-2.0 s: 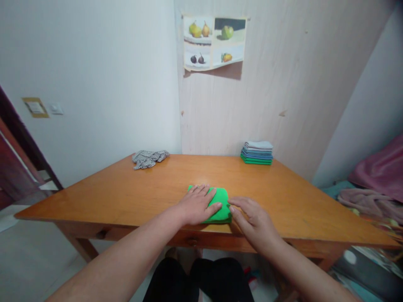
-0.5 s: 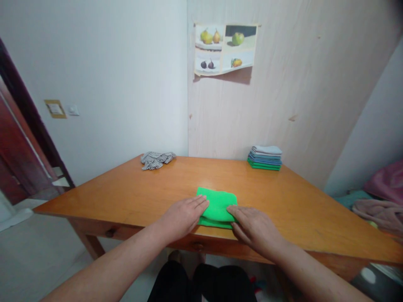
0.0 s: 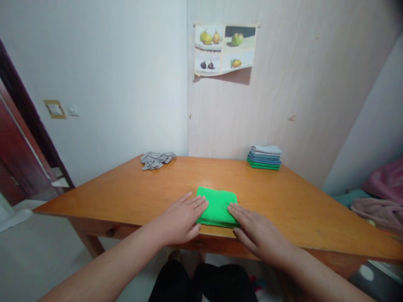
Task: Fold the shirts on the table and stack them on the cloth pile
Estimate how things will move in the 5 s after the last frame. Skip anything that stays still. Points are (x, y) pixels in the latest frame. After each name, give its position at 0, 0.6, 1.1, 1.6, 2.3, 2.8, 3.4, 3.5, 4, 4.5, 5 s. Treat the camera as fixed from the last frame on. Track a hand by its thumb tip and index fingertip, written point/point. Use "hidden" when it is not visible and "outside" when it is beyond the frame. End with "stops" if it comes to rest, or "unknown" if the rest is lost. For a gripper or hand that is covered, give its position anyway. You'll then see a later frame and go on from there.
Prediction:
folded bright green shirt: (217, 206) (219, 207) (216, 217) (223, 209) (231, 232) (230, 239) (227, 205) (227, 205) (232, 208) (236, 211) (233, 197)
left hand: (199, 226)/(210, 207) (226, 239)/(224, 204) (223, 254)/(228, 216) (216, 219)/(222, 201) (216, 198)/(224, 192) (221, 212)/(221, 202) (206, 181)/(213, 184) (205, 182)/(210, 185) (196, 186)/(213, 193) (214, 190)/(227, 196) (219, 191)/(225, 191)
right hand: (239, 231)/(228, 210) (254, 238)/(248, 236) (239, 238)/(231, 252) (243, 224)/(233, 230) (243, 215)/(235, 209) (244, 233)/(234, 213) (266, 216)/(240, 206) (250, 216)/(235, 206) (251, 206)/(244, 202) (254, 205)/(245, 207) (270, 200)/(248, 199)

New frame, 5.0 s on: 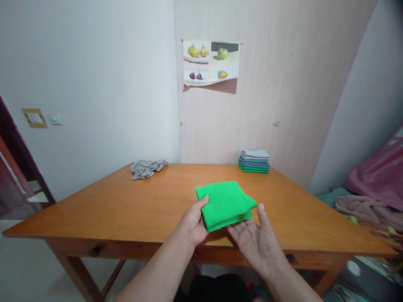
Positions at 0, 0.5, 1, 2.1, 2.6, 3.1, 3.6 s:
folded bright green shirt: (225, 204) (230, 206) (234, 207) (249, 187) (262, 155) (256, 137) (253, 139)
left hand: (211, 198)/(218, 198) (205, 188)/(214, 193) (212, 198)/(214, 195) (219, 181)/(215, 180) (230, 188)/(229, 184) (231, 190)/(231, 189) (232, 191)/(231, 190)
right hand: (259, 205)/(239, 205) (244, 208)/(238, 209) (245, 211)/(245, 208) (255, 199)/(256, 194) (270, 172)/(273, 167) (264, 147)/(267, 145) (260, 144)/(259, 144)

